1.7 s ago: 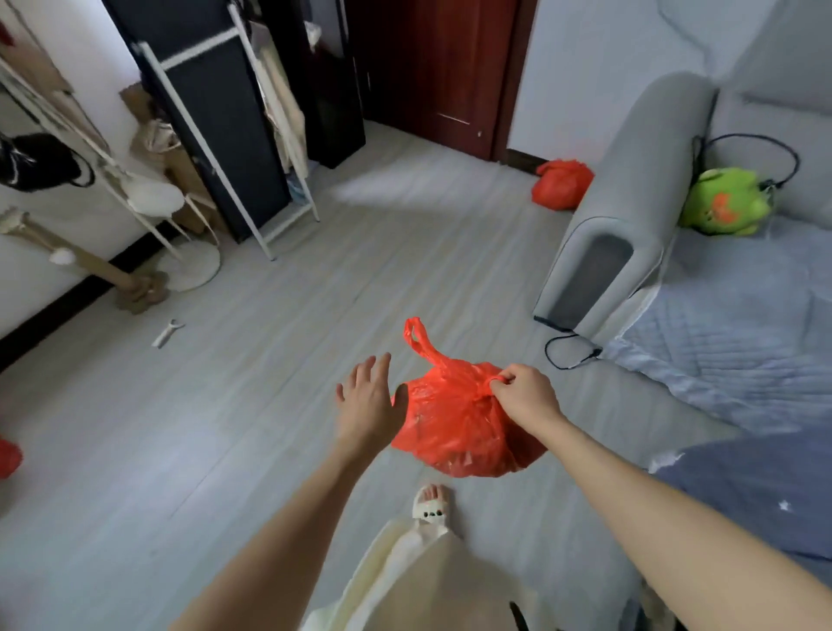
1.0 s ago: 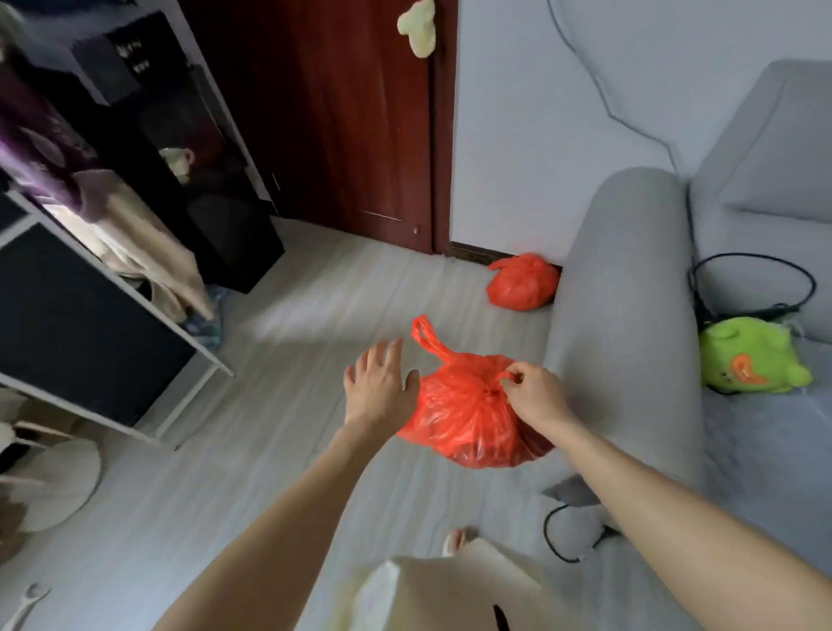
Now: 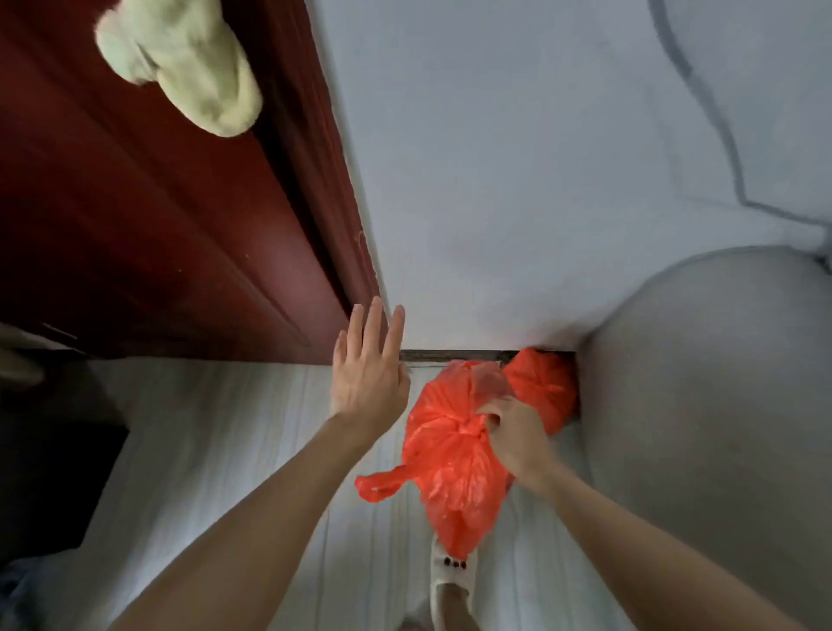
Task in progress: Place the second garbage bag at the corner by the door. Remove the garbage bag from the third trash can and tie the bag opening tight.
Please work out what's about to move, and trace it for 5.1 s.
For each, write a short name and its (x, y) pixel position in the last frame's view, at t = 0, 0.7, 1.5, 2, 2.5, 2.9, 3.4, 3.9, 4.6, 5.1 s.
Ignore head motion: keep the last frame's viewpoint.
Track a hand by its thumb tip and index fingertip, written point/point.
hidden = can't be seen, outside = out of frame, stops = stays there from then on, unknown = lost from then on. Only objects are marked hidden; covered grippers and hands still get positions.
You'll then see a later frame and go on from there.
red plastic garbage bag: (458, 449) (439, 410) (448, 412) (448, 412) hidden hidden hidden hidden hidden hidden
left hand: (398, 359)/(394, 300) (410, 320)/(427, 282) (482, 556)/(494, 510) unknown
right hand: (492, 420)/(473, 413) (456, 394)/(450, 388) (546, 626)/(537, 598) unknown

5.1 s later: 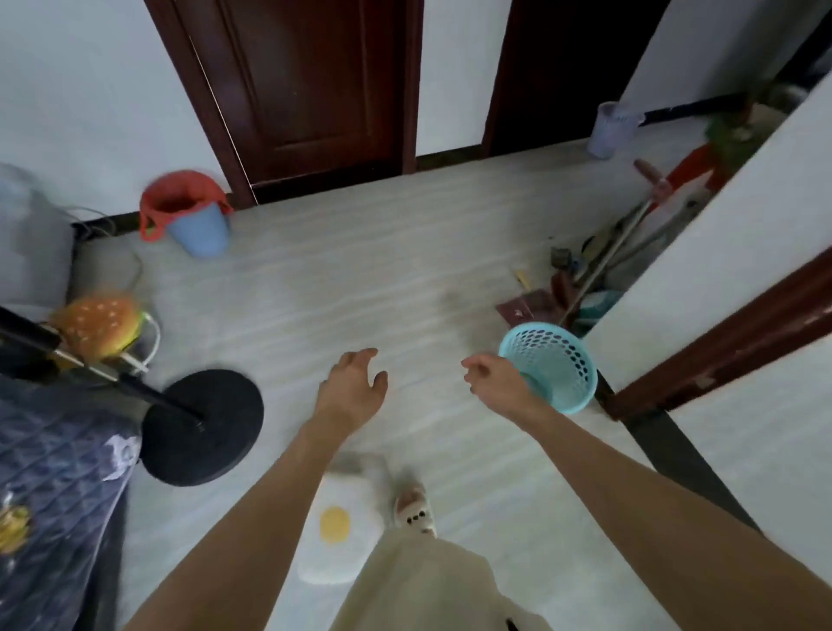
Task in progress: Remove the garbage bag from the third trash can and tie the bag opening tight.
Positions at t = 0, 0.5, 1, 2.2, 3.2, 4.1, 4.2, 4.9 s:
red plastic garbage bag: (179, 199) (179, 199) (179, 199) (179, 199) (185, 210) (175, 212) stops
left hand: (381, 371)/(372, 347) (311, 177)/(305, 169) (189, 122)/(184, 122) (121, 129)/(129, 133) (186, 170)/(188, 171) (169, 189)/(172, 190) (166, 196)/(159, 193) (150, 196)/(155, 188)
right hand: (470, 373)/(454, 367) (378, 183)/(371, 187) (250, 109)/(247, 117) (171, 135)/(175, 141) (210, 187)/(216, 187) (194, 184)/(192, 181) (195, 183)/(194, 181) (188, 194)/(190, 193)

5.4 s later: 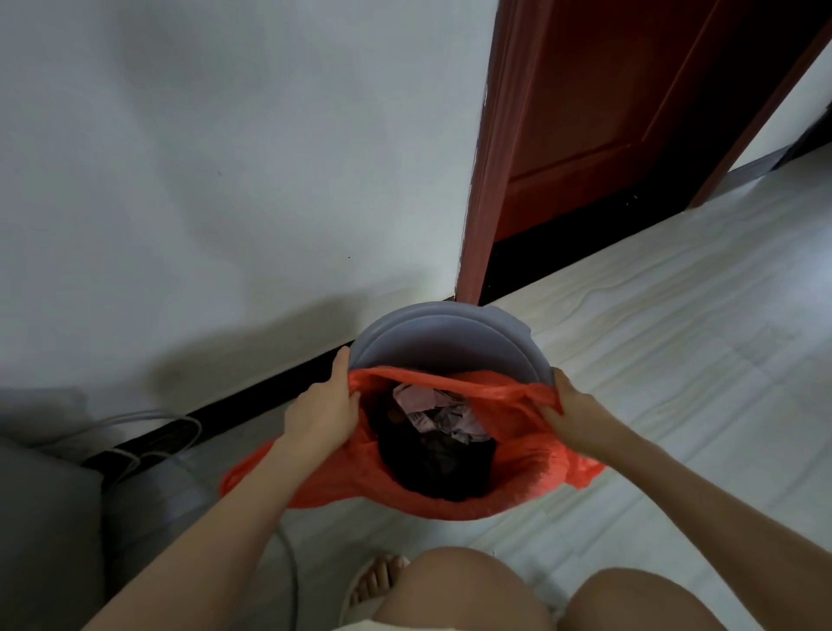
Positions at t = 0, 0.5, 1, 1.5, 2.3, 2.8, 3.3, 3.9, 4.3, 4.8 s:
red plastic garbage bag: (435, 440) (419, 388) (426, 387) (467, 274) (749, 447) (790, 570) outside (815, 601) (790, 575) (770, 566)
left hand: (359, 384)/(343, 338) (341, 336)/(305, 318) (355, 385)/(317, 391) (433, 98)/(445, 88) (763, 325)/(743, 318) (802, 383)/(786, 359) outside (764, 524)/(755, 396) (818, 504)/outside (753, 441)/(755, 440)
right hand: (536, 402)/(547, 374) (498, 339)/(521, 311) (526, 373)/(521, 373) (643, 108)/(636, 105) outside outside outside outside outside outside

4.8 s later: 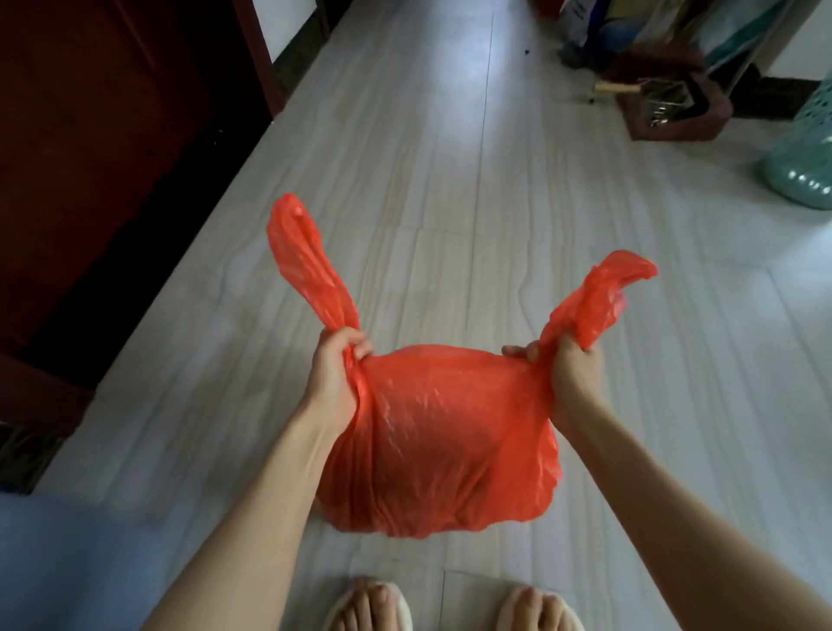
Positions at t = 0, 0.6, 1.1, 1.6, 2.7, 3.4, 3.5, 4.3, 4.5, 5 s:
red plastic garbage bag: (442, 440) (444, 439) (447, 451) (450, 461) (439, 459) (446, 453) (443, 456) (447, 451) (442, 445) (451, 453)
left hand: (366, 335)/(356, 338) (340, 331)/(365, 345) (400, 351)/(414, 361) (388, 344)/(407, 364) (403, 353)/(407, 367) (433, 384)/(435, 370) (424, 382)/(426, 367) (427, 386)/(448, 362) (402, 373)/(424, 366) (344, 430)/(367, 414)
right hand: (552, 338)/(541, 339) (524, 339)/(508, 354) (514, 348)/(478, 354) (480, 373)/(479, 381) (469, 361)/(456, 368) (466, 371)/(450, 352) (456, 384)/(434, 390) (468, 369)/(450, 382) (469, 366)/(455, 358) (529, 401)/(519, 393)

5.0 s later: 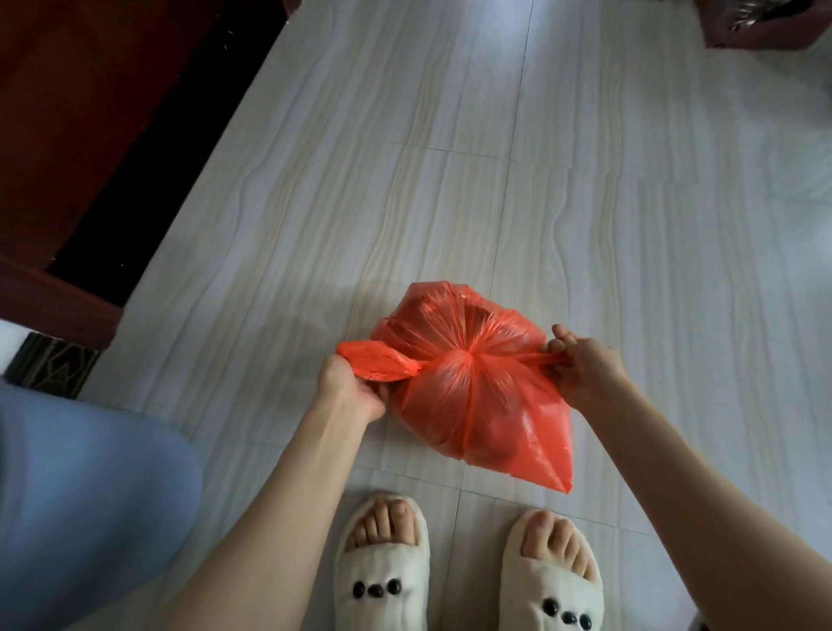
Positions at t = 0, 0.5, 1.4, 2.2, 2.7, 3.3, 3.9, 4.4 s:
red plastic garbage bag: (474, 384) (477, 376) (466, 352) (465, 378) (427, 326) (433, 382) (426, 370) (426, 364)
left hand: (367, 356)/(392, 339) (369, 329)/(384, 313) (504, 322)/(449, 270) (451, 309)/(465, 335) (409, 319)/(412, 293) (458, 347)/(458, 343) (424, 319)/(432, 317) (413, 271)/(426, 301)
right hand: (560, 337)/(551, 328) (557, 332)/(546, 309) (562, 304)/(576, 317) (567, 272)/(548, 285) (546, 371)/(534, 382) (476, 331)/(468, 315) (443, 335)/(446, 308) (434, 318)/(441, 331)

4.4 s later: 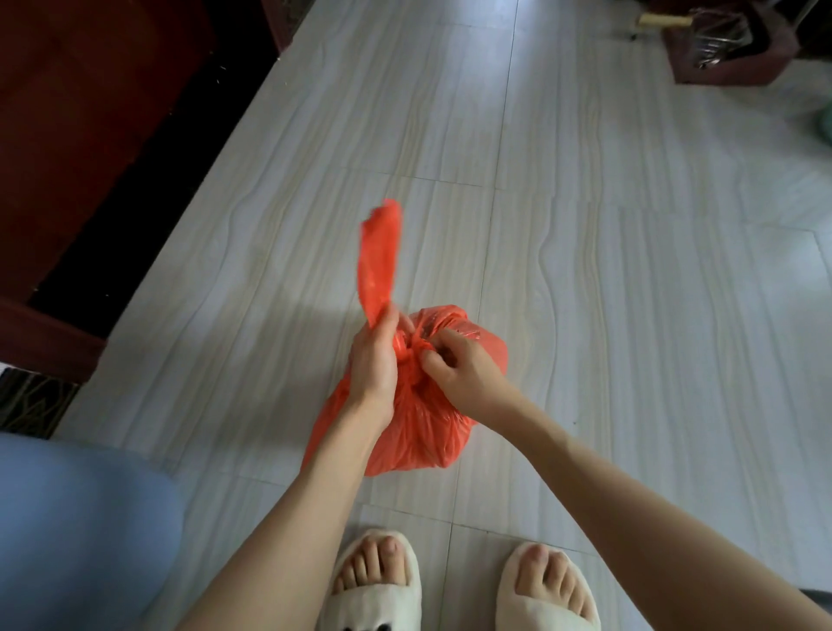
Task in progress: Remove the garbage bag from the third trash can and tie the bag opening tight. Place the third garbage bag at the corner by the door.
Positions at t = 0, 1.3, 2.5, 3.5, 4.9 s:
red plastic garbage bag: (413, 397) (420, 416) hidden hidden hidden
left hand: (399, 303)/(413, 333) (319, 315)/(278, 308) unknown
right hand: (421, 349)/(428, 363) (489, 374)/(469, 351) unknown

